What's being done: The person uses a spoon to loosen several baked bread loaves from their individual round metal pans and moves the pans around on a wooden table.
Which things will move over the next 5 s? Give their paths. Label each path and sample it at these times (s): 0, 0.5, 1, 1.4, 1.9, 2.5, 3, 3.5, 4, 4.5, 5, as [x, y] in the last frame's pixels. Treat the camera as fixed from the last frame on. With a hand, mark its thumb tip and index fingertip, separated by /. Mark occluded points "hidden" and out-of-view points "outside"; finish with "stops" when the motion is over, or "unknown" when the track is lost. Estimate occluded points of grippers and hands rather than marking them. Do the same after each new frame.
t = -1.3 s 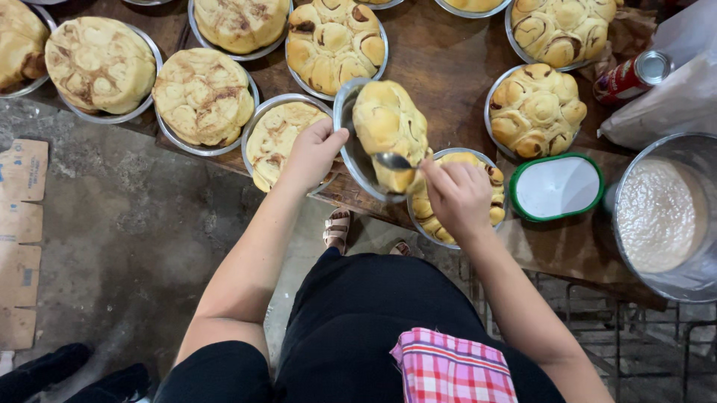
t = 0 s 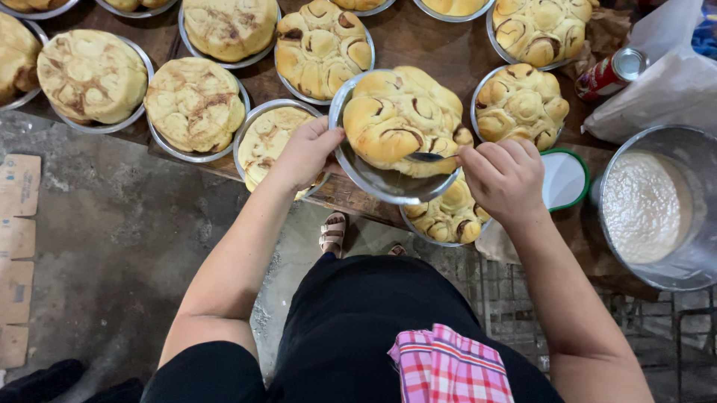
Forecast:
metal spoon: [429, 158] [416, 196] hidden hidden hidden hidden [469, 115] [477, 122] [417, 118] [361, 115] [345, 126]
round baked bread loaf: [403, 118] [412, 139] [495, 138] [471, 120] [277, 120] [200, 76] [281, 59] [280, 45] stops
round metal pan: [383, 157] [379, 154] [415, 158] [372, 146] [281, 131] [203, 86] [279, 66] [280, 52] stops
golden bread loaf in round metal pan: [324, 52] [324, 52] [324, 52] [324, 52] [324, 52] [338, 91] [384, 113] [381, 112] [350, 82] [349, 107] [343, 98]
left hand: [341, 132]/[353, 133] [364, 136]/[370, 136] [388, 132]/[385, 141] [339, 153]/[343, 153] [232, 161]/[242, 145] [162, 117]/[175, 108] [243, 75]/[247, 79] [337, 162]/[345, 156] [338, 100]/[328, 106] [343, 114]/[333, 108] [339, 105]/[329, 101]
right hand: [458, 157]/[464, 157] [417, 208]/[448, 138] [513, 162]/[515, 117] [486, 127]/[476, 100] [373, 88]/[376, 86] [387, 113]/[386, 113] [437, 142]/[441, 139] [449, 152]/[447, 148] [419, 135]/[408, 135] [372, 137]/[374, 140] [359, 142]/[362, 143]

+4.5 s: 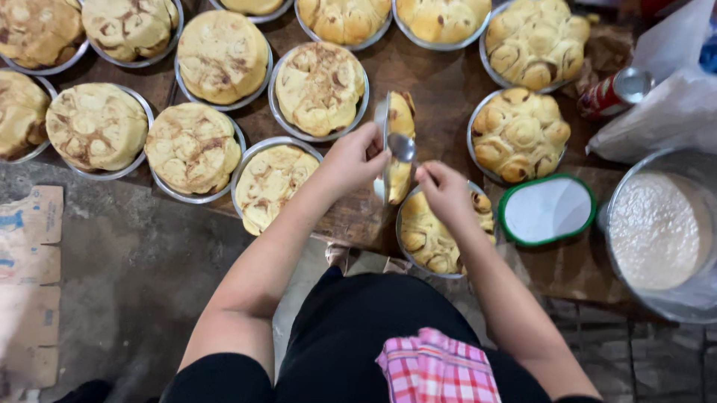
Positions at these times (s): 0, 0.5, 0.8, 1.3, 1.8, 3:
metal spoon: [403, 150] [391, 166] [399, 155] [408, 165] [416, 182] [426, 174]
golden bread loaf in round metal pan: [395, 148] [389, 139] [398, 136] [404, 146] [417, 146] [421, 149]
left hand: [389, 154]/[378, 149] [385, 146]/[374, 142] [392, 164]/[378, 156] [398, 148]/[385, 149] [413, 155]/[397, 151] [424, 129]/[410, 122]
right hand: [416, 173]/[417, 174] [406, 182]/[408, 182] [409, 176]/[410, 178] [419, 188]/[423, 193] [427, 195]/[430, 198] [440, 197]/[443, 197]

